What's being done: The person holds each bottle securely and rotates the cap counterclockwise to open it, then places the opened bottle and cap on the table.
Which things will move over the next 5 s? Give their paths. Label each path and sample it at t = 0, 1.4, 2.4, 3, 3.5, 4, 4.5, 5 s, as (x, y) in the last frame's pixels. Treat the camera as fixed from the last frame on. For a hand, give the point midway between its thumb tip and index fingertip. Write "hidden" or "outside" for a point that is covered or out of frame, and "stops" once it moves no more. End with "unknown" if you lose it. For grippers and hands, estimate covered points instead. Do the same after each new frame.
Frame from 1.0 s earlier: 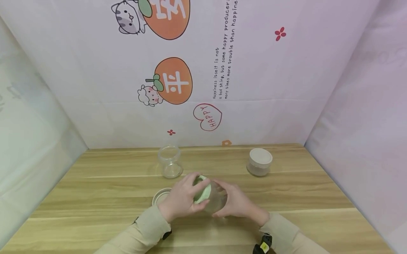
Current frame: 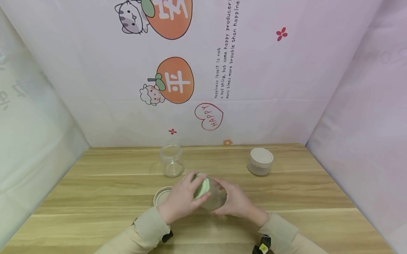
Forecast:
left hand: (213, 184) (204, 199) (207, 191) (206, 187) (206, 194) (206, 198) stops

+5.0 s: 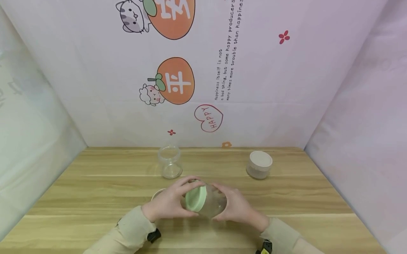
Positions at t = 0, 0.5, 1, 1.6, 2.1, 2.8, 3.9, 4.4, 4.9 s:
left hand: (206, 201) (206, 199) (208, 194) (205, 191) (201, 199) (200, 201) (203, 197) (203, 192) (204, 191)

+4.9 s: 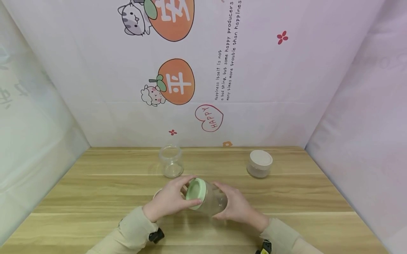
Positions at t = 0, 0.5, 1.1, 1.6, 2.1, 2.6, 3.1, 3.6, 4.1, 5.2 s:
light green lid: (196, 193) (196, 194) (196, 195) (194, 195) (194, 195) (194, 194) (194, 194) (195, 195) (199, 193) (196, 209)
tall clear jar: (213, 200) (213, 199) (213, 199) (212, 199) (211, 200) (211, 199) (211, 199) (212, 200) (216, 199) (216, 214)
left hand: (204, 189) (202, 193) (203, 203) (201, 201) (203, 197) (204, 192) (204, 189) (205, 189) (205, 194) (205, 215)
right hand: (216, 200) (216, 200) (216, 200) (216, 200) (214, 201) (215, 200) (215, 200) (217, 200) (218, 201) (216, 213)

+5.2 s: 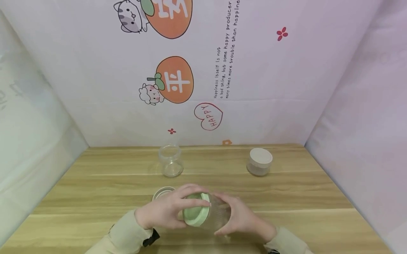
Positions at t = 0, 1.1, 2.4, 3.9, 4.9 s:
light green lid: (196, 209) (197, 202) (188, 191) (204, 196) (216, 199)
tall clear jar: (216, 214) (216, 208) (215, 200) (244, 185) (249, 185)
left hand: (205, 214) (208, 202) (197, 185) (209, 194) (221, 195)
right hand: (217, 213) (218, 208) (221, 202) (248, 189) (254, 188)

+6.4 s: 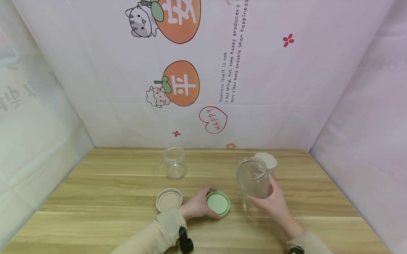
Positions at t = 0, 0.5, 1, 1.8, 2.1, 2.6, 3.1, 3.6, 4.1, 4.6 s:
tall clear jar: (254, 180) (250, 170) (241, 165) (235, 163) (232, 161) (223, 159) (216, 158) stops
left hand: (223, 203) (223, 204) (222, 203) (215, 186) (209, 185) (200, 185) (199, 186) (198, 186) (199, 186) (203, 185)
right hand: (257, 185) (254, 173) (245, 167) (239, 164) (235, 162) (226, 158) (219, 156) stops

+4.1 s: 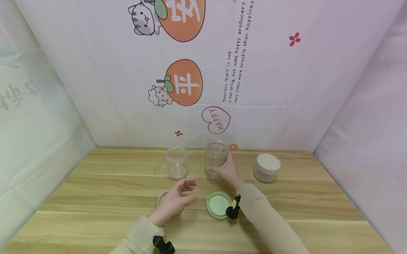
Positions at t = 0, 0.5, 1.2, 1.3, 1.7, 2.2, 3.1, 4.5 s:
short jar with beige lid: (267, 168) (267, 168) (267, 168) (267, 168) (267, 168) (268, 168) (263, 169) (250, 182)
left hand: (201, 187) (206, 187) (214, 184) (215, 184) (218, 184) (226, 181) (238, 177) (242, 175)
right hand: (219, 158) (221, 158) (248, 150) (253, 150) (272, 151) (279, 162) (264, 168) (252, 183)

